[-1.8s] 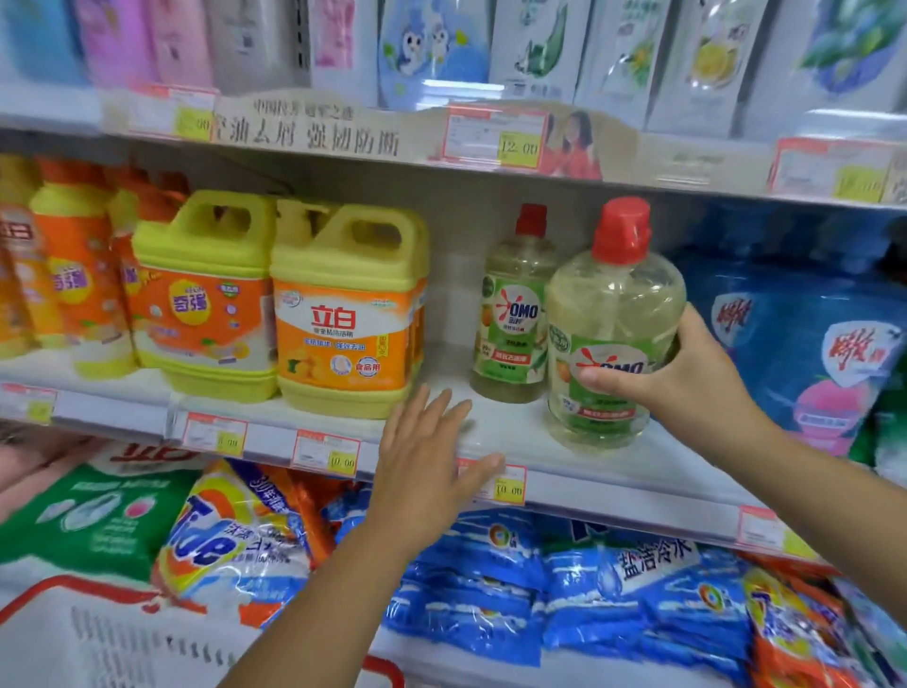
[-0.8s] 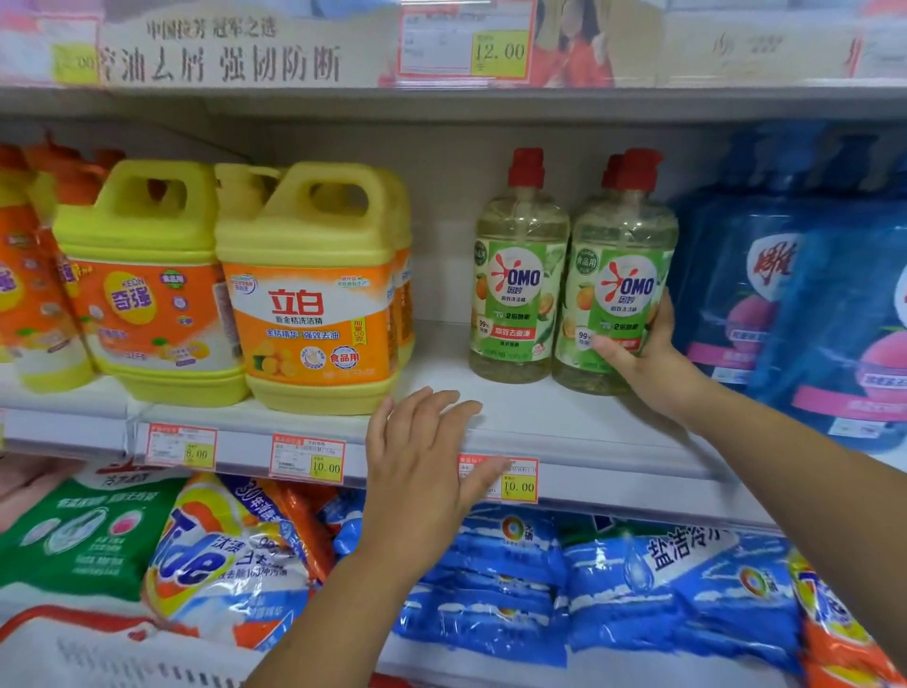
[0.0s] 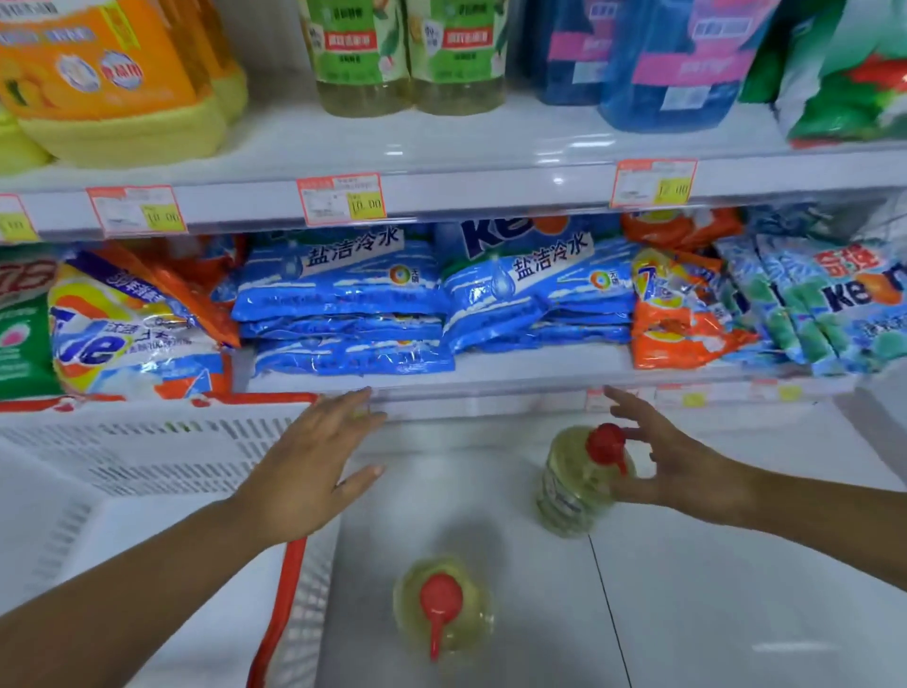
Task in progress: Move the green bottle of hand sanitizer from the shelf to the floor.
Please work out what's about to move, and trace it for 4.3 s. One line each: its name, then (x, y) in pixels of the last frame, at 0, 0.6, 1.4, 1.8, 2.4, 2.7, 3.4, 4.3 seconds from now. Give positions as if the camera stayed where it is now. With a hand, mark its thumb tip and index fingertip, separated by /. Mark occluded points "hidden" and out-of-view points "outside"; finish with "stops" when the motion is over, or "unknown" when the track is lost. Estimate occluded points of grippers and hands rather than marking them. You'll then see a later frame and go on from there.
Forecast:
green OMO pump bottle: (581, 479) (514, 451) outside outside outside stops
green OMO pump bottle: (444, 607) (444, 607) (444, 607) (444, 607) (444, 607) (444, 607) (429, 527) outside
left hand: (383, 460)/(383, 419) (426, 479)/(415, 378) (330, 194)/(265, 83) (328, 198)/(291, 141) (307, 217)/(257, 120) (346, 464)/(347, 405) (372, 538)/(386, 434) (362, 153)/(281, 71)
right hand: (598, 495)/(595, 393) (503, 464)/(515, 382) (249, 26)/outside (277, 26)/outside (318, 45)/outside (442, 472)/(402, 410) (436, 559)/(413, 461) (405, 19)/outside

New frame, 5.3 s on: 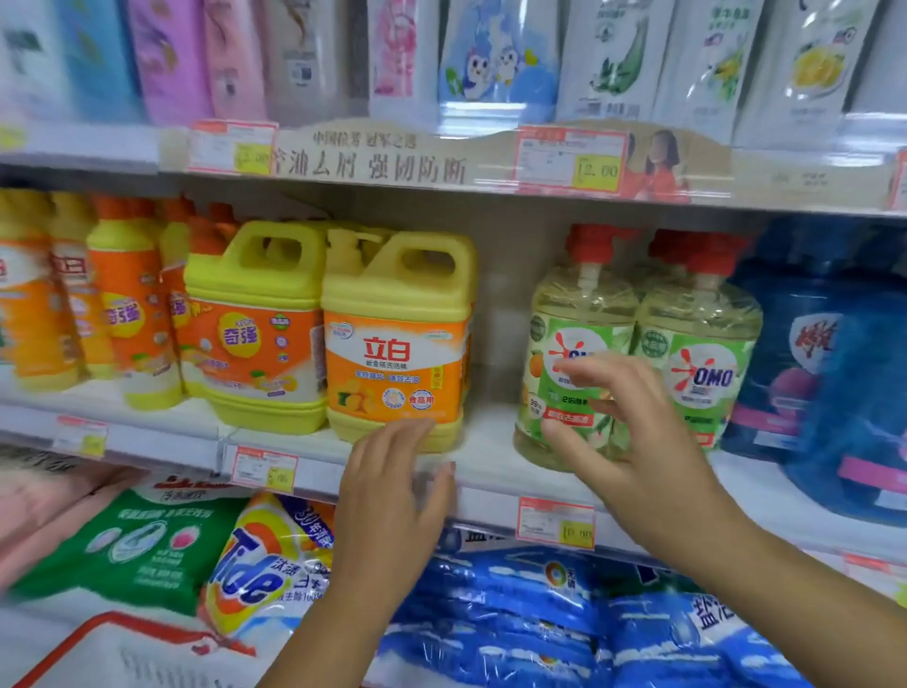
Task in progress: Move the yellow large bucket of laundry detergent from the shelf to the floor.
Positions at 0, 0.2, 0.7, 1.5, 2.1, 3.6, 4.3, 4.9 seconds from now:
yellow Liby detergent jug: (397, 340) (397, 340) (410, 346) (599, 632) outside outside outside outside
yellow Liby detergent jug: hidden hidden hidden (446, 343) (446, 343) (446, 343) (446, 343) (410, 324)
left hand: (449, 461)/(436, 418) (388, 481)/(364, 437) (374, 490)/(315, 421) outside outside/(630, 667) outside (425, 531)/(402, 475) (399, 496)/(336, 422)
right hand: (545, 419)/(553, 367) (414, 344)/(468, 266) (358, 343)/(438, 273) outside/(725, 532) outside/(859, 641) outside (540, 615)/(527, 580) (393, 353)/(458, 308)

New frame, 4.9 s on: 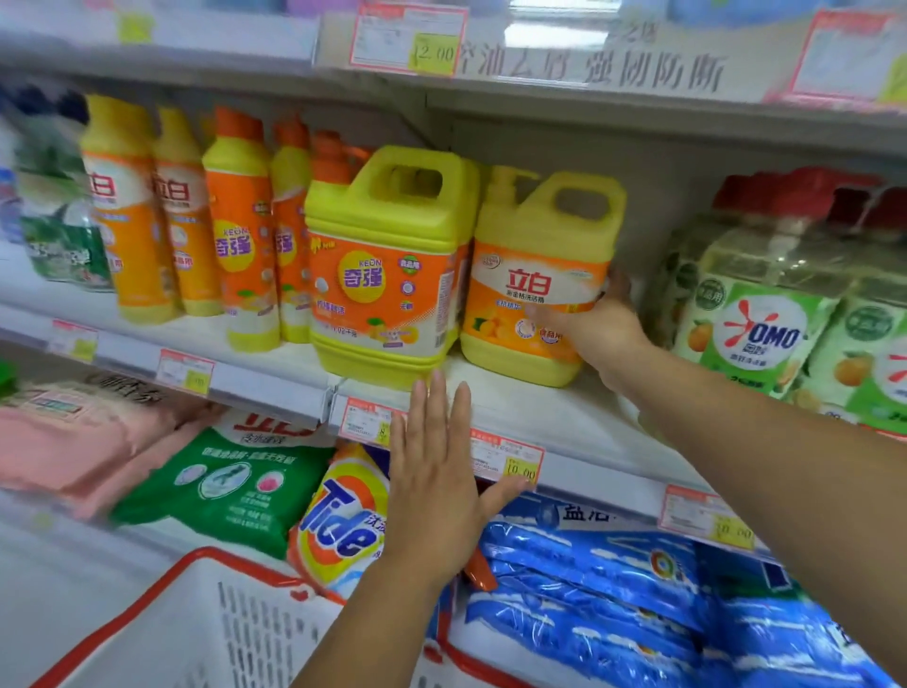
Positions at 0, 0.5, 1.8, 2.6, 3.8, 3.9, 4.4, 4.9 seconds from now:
yellow Liby detergent jug: (539, 279) (617, 289) outside (888, 648) (579, 292) (572, 288) (563, 279) (576, 272)
left hand: (526, 467)/(454, 381) (538, 444)/(452, 348) outside/(735, 628) outside/(694, 606) (511, 452)/(460, 376) (511, 453)/(459, 378) (505, 460)/(454, 375) outside
right hand: (517, 311)/(586, 266) (602, 384)/(658, 285) outside outside/(862, 541) (539, 346)/(641, 280) (540, 340)/(630, 277) (549, 339)/(602, 336) outside

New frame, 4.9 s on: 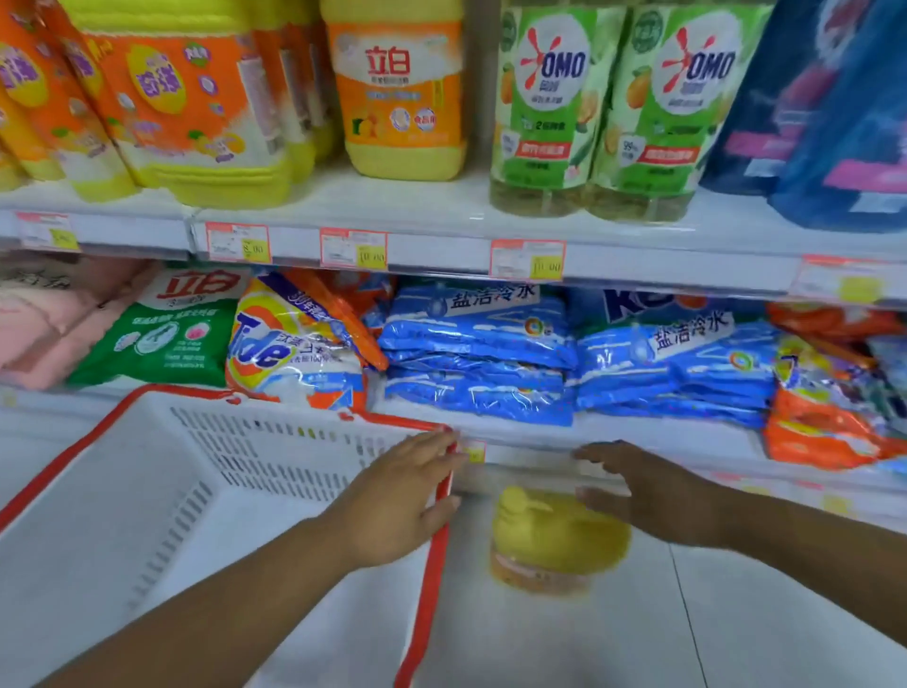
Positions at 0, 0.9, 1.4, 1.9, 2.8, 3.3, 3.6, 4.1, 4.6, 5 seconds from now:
yellow Liby detergent jug: (556, 539) (557, 360) (366, 152) (314, 25) (366, 63) (340, 44) stops
yellow Keon jug with orange pump: (191, 92) (191, 92) (191, 92) (191, 92) (191, 92) (191, 92) (170, 70) (172, 170) (181, 332) (188, 371)
left hand: (459, 499)/(468, 460) (535, 468)/(500, 362) (364, 272)/(319, 170) (343, 240)/(266, 173) (325, 248)/(264, 171) (244, 253)/(174, 190) (208, 239)/(141, 190) (158, 293)/(150, 233) (122, 424)/(142, 367) (119, 480)/(129, 372)
right hand: (569, 497)/(565, 457) (633, 254)/(611, 246) (357, 228)/(418, 114) (311, 59)/outside (370, 157)/(433, 48) outside (135, 50)/outside (128, 134)/outside (143, 239)/(208, 222) (209, 306)/(221, 266)

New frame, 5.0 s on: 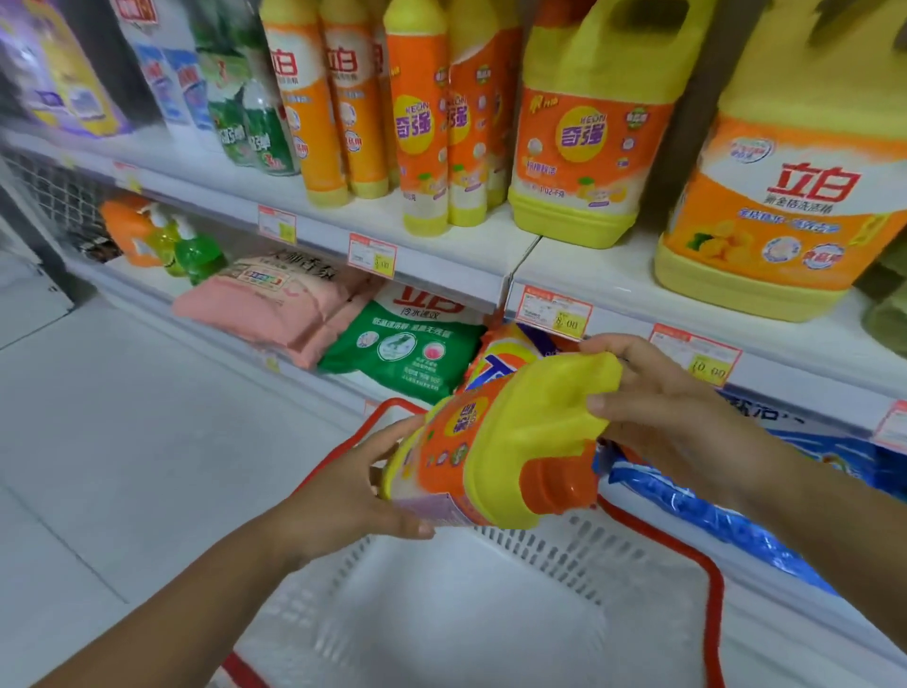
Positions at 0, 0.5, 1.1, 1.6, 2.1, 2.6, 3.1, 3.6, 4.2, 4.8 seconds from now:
yellow Keon jug with orange pump: (496, 443) (495, 426) (484, 401) (373, 349) (275, 406) (292, 424) (281, 420) stops
yellow Keon jug with orange pump: (595, 121) (595, 121) (595, 121) (595, 121) (595, 121) (595, 121) (595, 121) (595, 121) (572, 123) (588, 133)
left hand: (433, 541)/(439, 423) (427, 530)/(392, 359) (399, 487)/(423, 397) (314, 389)/(341, 362) (248, 423)/(266, 384) (273, 448)/(278, 408) (347, 281)/(352, 238) (530, 284)/(503, 222) (522, 274)/(503, 210) (514, 242)/(527, 190)
right hand: (578, 414)/(569, 356) (635, 391)/(554, 284) (567, 328)/(536, 281) (409, 294)/(415, 299) (286, 378)/(305, 381) (303, 407)/(321, 408) (462, 264)/(456, 241) (573, 166)/(678, 102) (526, 151)/(604, 132) (589, 161)/(618, 132)

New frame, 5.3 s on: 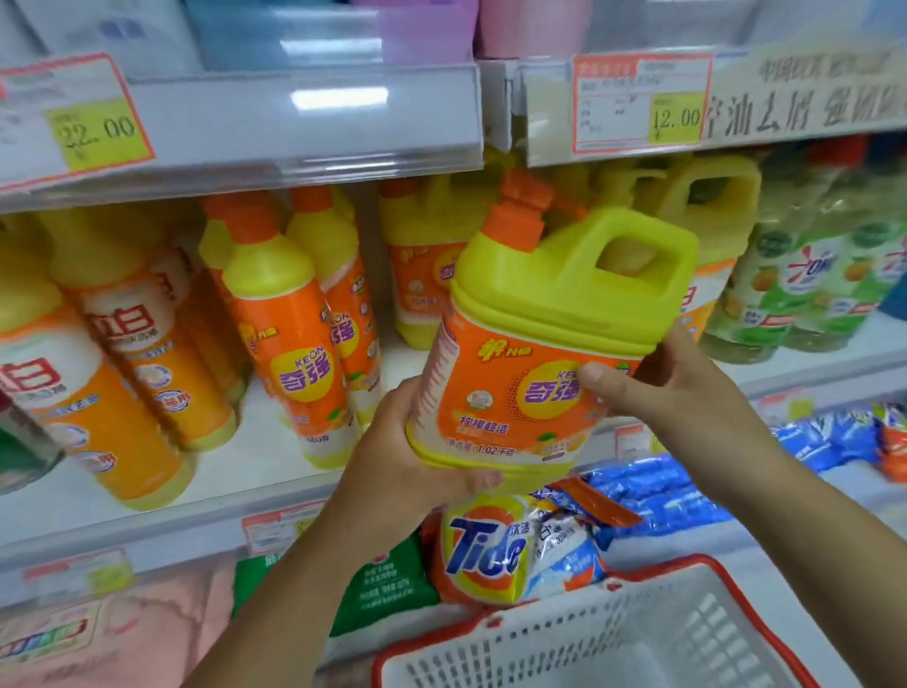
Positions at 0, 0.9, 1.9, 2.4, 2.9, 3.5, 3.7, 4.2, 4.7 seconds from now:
yellow Keon jug with orange pump: (546, 340) outside outside outside outside hidden hidden hidden hidden
yellow Keon jug with orange pump: (429, 255) (429, 255) (429, 255) (429, 255) (429, 255) (429, 255) (429, 255) (450, 255) (456, 292)
left hand: (507, 489)/(461, 385) outside outside outside outside (451, 495)/(457, 406) (478, 450)/(478, 381) (469, 459)/(477, 417) (403, 530)/(422, 461)
right hand: (586, 370)/(590, 306) outside/(423, 654) outside outside outside (464, 360)/(486, 311) (467, 320)/(503, 263) (460, 313)/(501, 269) (458, 319)/(490, 296)

